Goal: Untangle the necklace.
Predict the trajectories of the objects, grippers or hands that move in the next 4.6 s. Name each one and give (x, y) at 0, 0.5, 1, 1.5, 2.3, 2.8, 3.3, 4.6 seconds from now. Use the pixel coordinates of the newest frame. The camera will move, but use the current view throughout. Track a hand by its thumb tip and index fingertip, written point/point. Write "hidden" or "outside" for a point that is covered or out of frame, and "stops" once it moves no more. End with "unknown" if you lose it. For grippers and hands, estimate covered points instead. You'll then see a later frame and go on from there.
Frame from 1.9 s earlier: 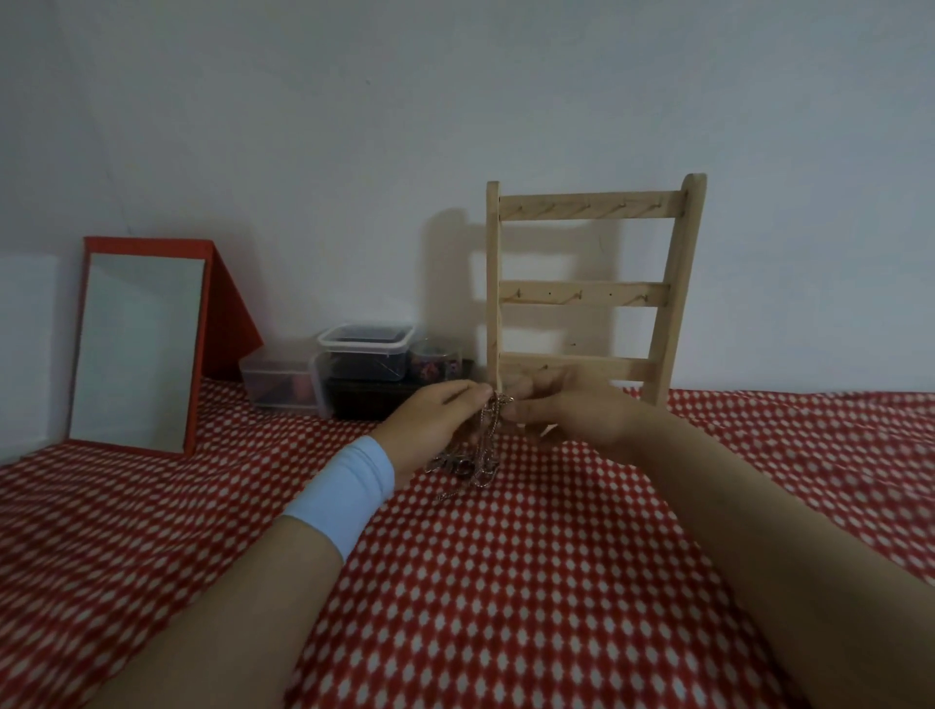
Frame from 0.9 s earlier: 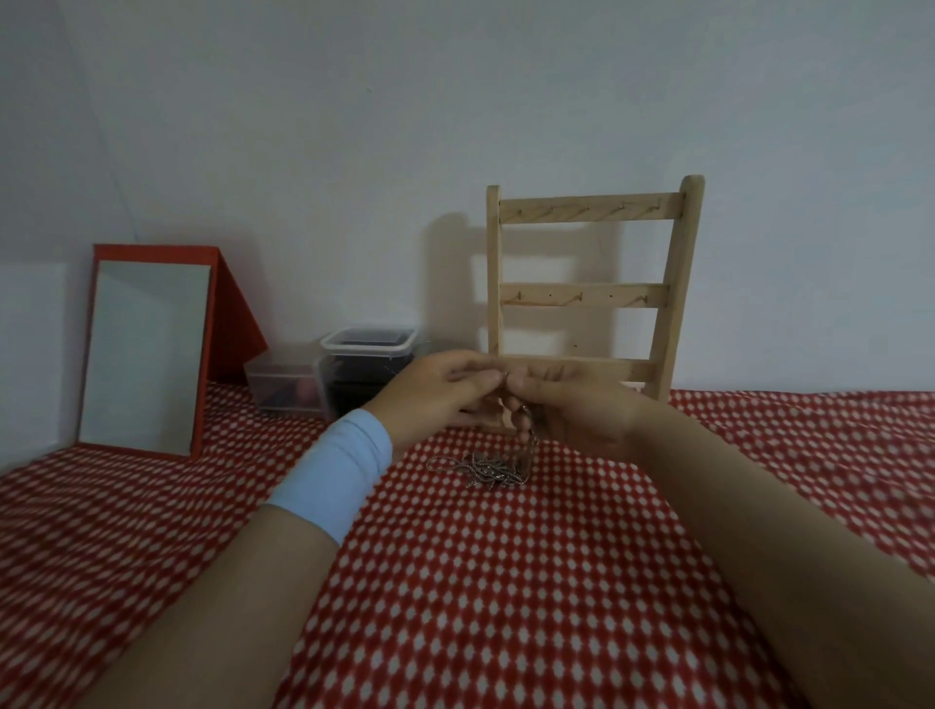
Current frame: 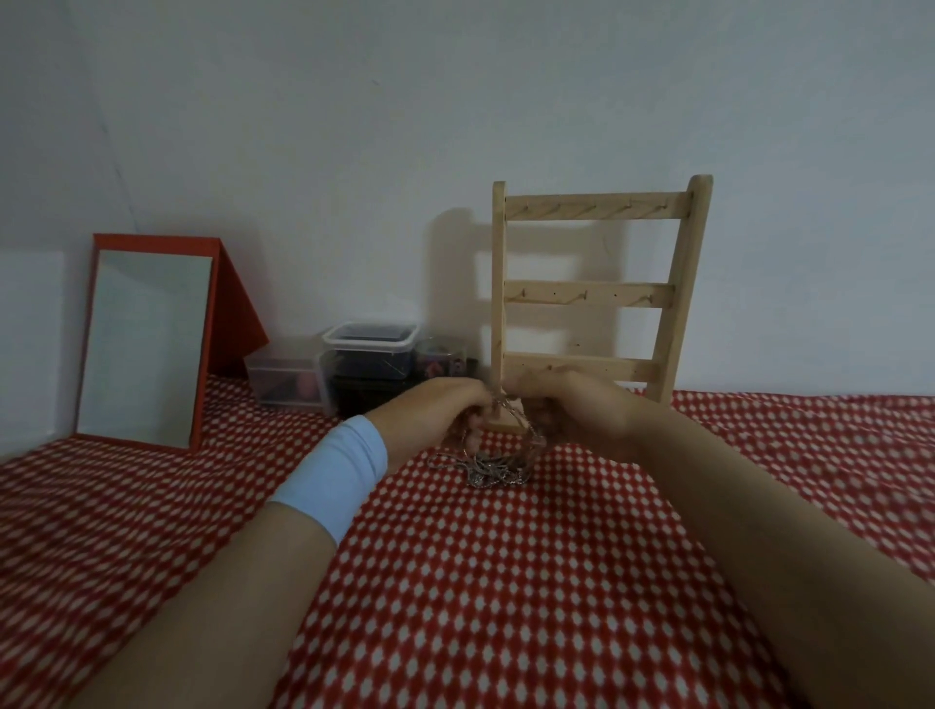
left hand: (488, 401)/(487, 418) (493, 383)/(486, 426) (486, 403)/(498, 400) (484, 392)/(491, 389) (496, 422)/(500, 392) (470, 390)/(463, 368) (473, 373)/(465, 353) (478, 382)/(491, 408)
right hand: (502, 382)/(527, 412) (500, 403)/(489, 398) (504, 413)/(503, 414) (503, 391)/(493, 401) (503, 395)/(494, 396) (492, 411)/(485, 430) (486, 403)/(485, 391) (494, 386)/(488, 411)

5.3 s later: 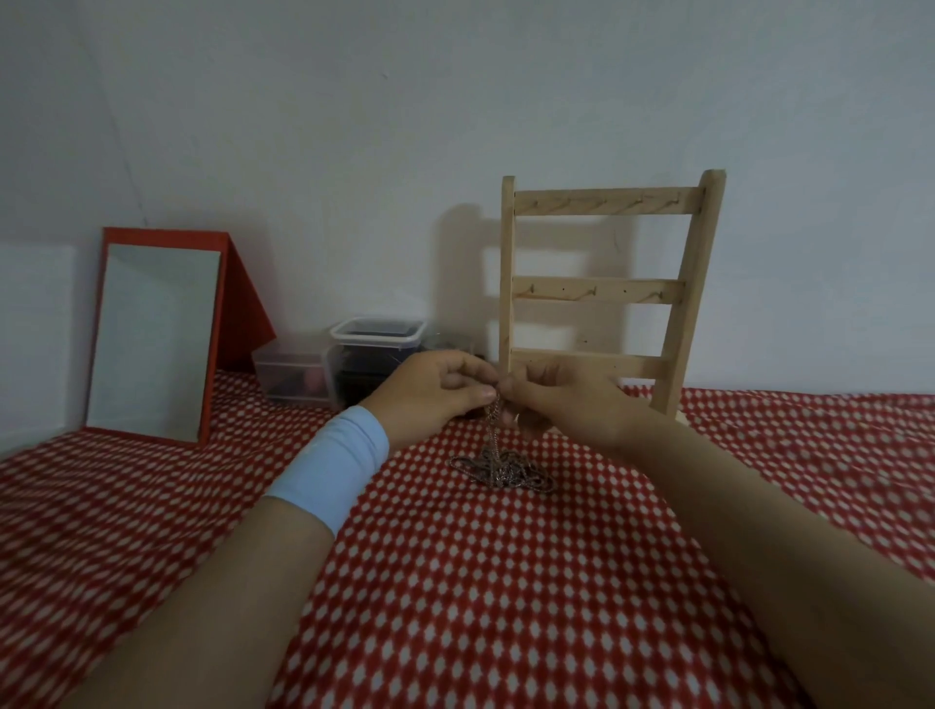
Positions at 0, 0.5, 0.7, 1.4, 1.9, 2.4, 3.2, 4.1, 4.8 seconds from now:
tangled silver chain necklace with leaf pendant: (498, 459) (498, 456) (496, 464) (499, 457) (500, 447) (512, 444) (521, 450) (558, 410) (490, 472)
left hand: (495, 394)/(503, 383) (488, 396)/(494, 405) (492, 408)/(487, 430) (487, 384)/(494, 400) (472, 364)/(481, 368) (469, 360)/(473, 355) (547, 399)/(546, 370) (487, 355)/(501, 355) (483, 481)/(485, 451)
right hand: (504, 382)/(498, 409) (501, 370)/(502, 406) (497, 381)/(490, 421) (501, 390)/(502, 416) (517, 362)/(514, 390) (535, 341)/(533, 363) (545, 380)/(566, 356) (558, 332)/(577, 364) (495, 493)/(504, 462)

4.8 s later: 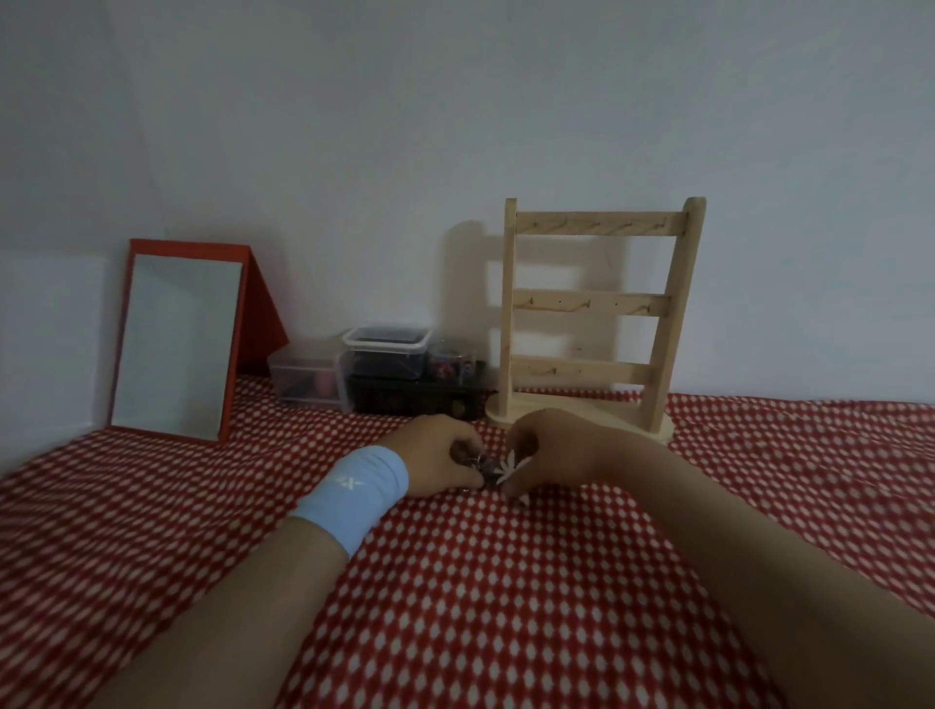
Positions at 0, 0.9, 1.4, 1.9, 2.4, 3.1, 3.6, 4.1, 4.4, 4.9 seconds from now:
tangled silver chain necklace with leaf pendant: (492, 469) (550, 453) (533, 446) (535, 454) (536, 442) (544, 443) (565, 450) (539, 424) (541, 423) (557, 442)
left hand: (486, 477)/(487, 450) (573, 441)/(570, 420) (539, 406)/(544, 423) (512, 409)/(514, 415) (540, 453)/(553, 435) (541, 422)/(555, 424) (543, 403)/(555, 401) (559, 446)/(554, 415) (564, 445)/(551, 413) (574, 456)/(561, 425)
right hand: (497, 488)/(505, 460) (586, 417)/(581, 424) (581, 442)/(596, 440) (598, 455)/(595, 459) (569, 424)/(569, 435) (558, 436)/(546, 424) (580, 415)/(576, 426) (566, 416)/(564, 427) (569, 422)/(563, 436) (561, 423)/(564, 437)

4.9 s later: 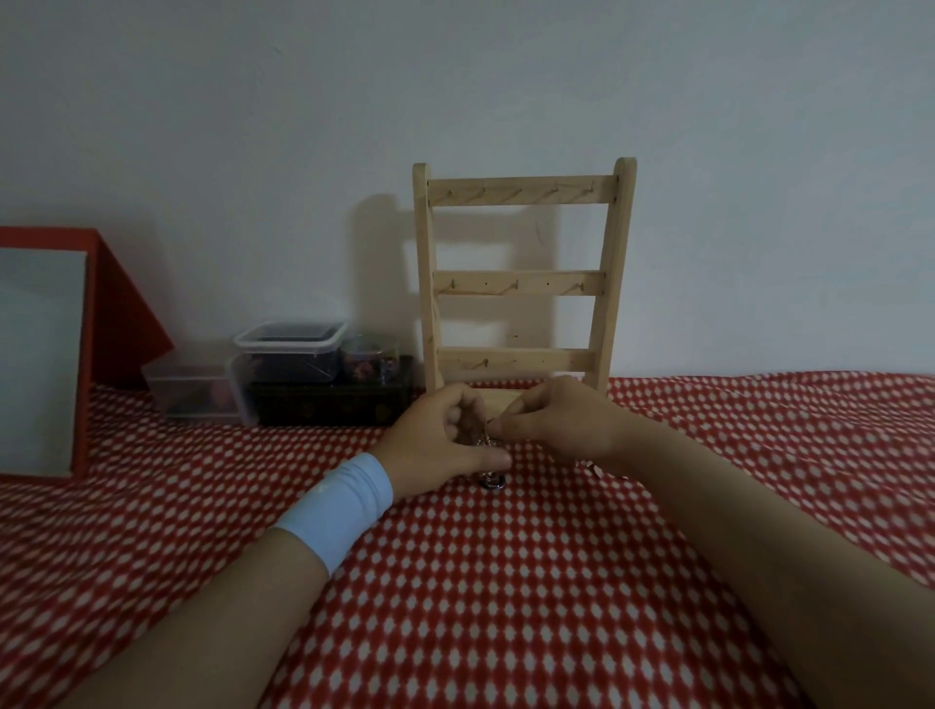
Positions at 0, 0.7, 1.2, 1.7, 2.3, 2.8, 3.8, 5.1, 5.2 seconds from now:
tangled silver chain necklace with leaf pendant: (488, 444) (461, 424) (469, 453) (471, 445) (489, 452) (461, 424) (453, 421) (479, 452) (477, 451)
left hand: (508, 460)/(491, 425) (455, 395)/(458, 413) (484, 421)/(485, 425) (481, 398)/(479, 401) (499, 409)/(504, 413) (464, 386)/(476, 400) (466, 380)/(474, 395) (478, 396)/(481, 395) (475, 397)/(481, 396)
right hand: (491, 423)/(495, 439) (503, 418)/(507, 442) (496, 426)/(492, 434) (480, 417)/(479, 422) (498, 386)/(481, 409) (495, 409)/(501, 457) (460, 425)/(463, 427) (490, 402)/(481, 387) (487, 401)/(480, 390)

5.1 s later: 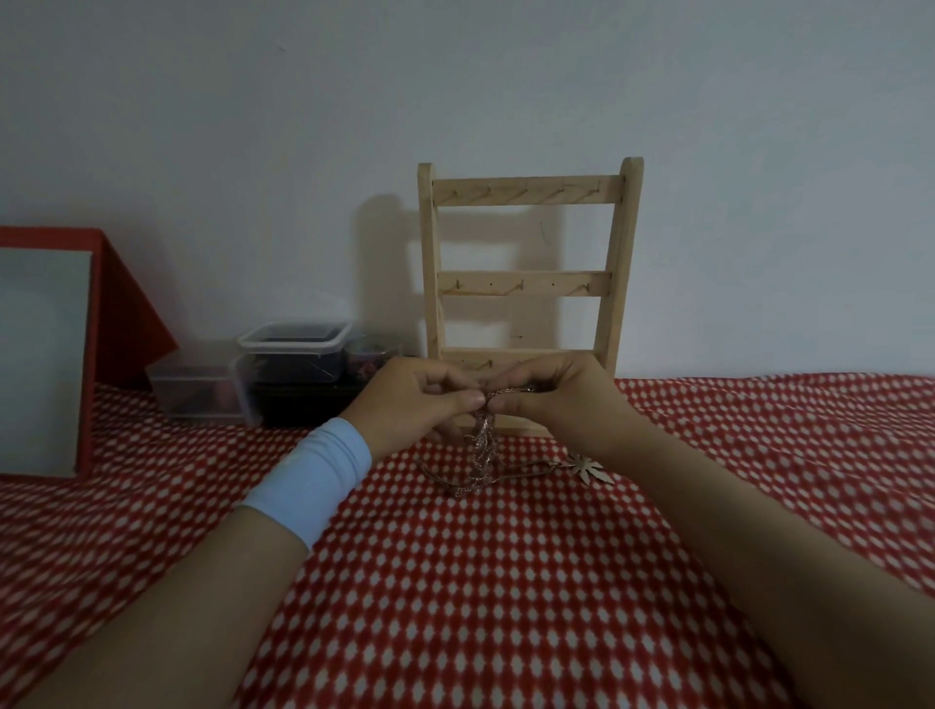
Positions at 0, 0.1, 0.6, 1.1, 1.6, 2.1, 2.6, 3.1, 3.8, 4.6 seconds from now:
tangled silver chain necklace with leaf pendant: (484, 453) (482, 453) (486, 464) (481, 464) (479, 461) (482, 463) (487, 469) (480, 464) (479, 471) (475, 476)
left hand: (483, 397)/(487, 396) (481, 398)/(486, 397) (467, 383)/(472, 404) (488, 411)/(490, 414) (475, 393)/(481, 407) (490, 401)/(494, 403) (482, 425)/(513, 397) (493, 433)/(495, 411) (489, 445)/(488, 414) (488, 446)/(488, 415)
right hand: (495, 403)/(486, 388) (492, 402)/(485, 391) (501, 415)/(504, 408) (492, 422)/(498, 415) (505, 409)/(506, 424) (503, 400)/(508, 425) (508, 392)/(508, 416) (520, 408)/(510, 411) (505, 425)/(499, 436) (489, 420)/(488, 425)

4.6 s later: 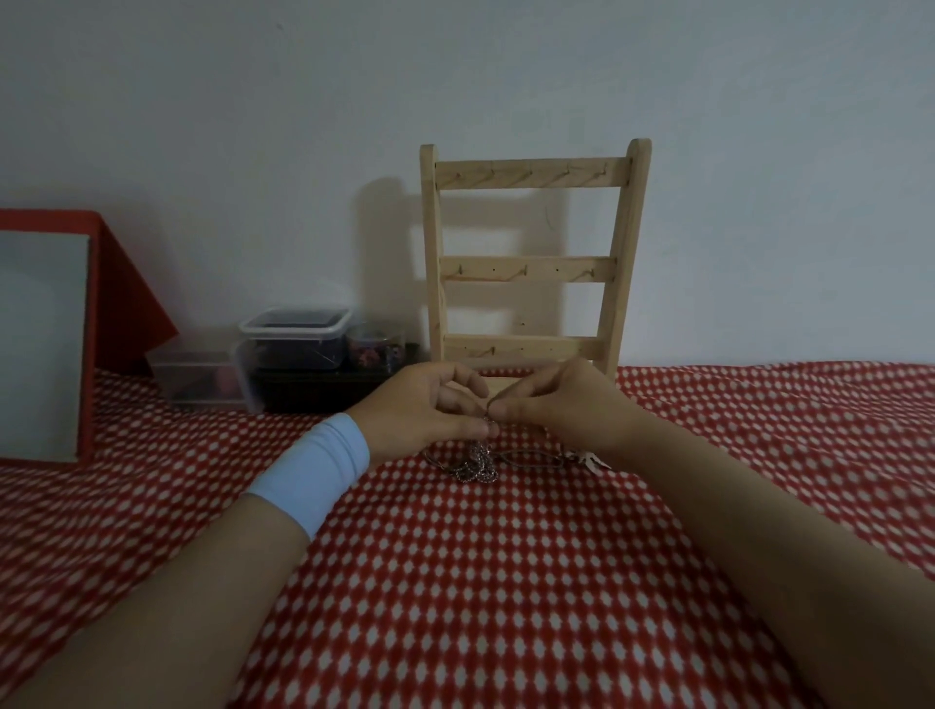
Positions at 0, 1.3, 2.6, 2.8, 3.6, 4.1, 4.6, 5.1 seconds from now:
tangled silver chain necklace with leaf pendant: (478, 462) (474, 454) (493, 451) (478, 454) (528, 465) (537, 467) (534, 477) (509, 453)
left hand: (491, 432)/(491, 401) (498, 407)/(495, 405) (502, 403)/(512, 405) (509, 406)/(506, 424) (509, 455)/(516, 438) (523, 466)/(542, 464) (523, 479)/(523, 483) (513, 423)/(509, 403)
right hand: (491, 407)/(491, 411) (501, 398)/(482, 416) (516, 393)/(510, 415) (509, 391)/(500, 414) (523, 452)/(544, 464) (555, 462)/(576, 465) (542, 478)/(529, 472) (513, 375)/(512, 404)

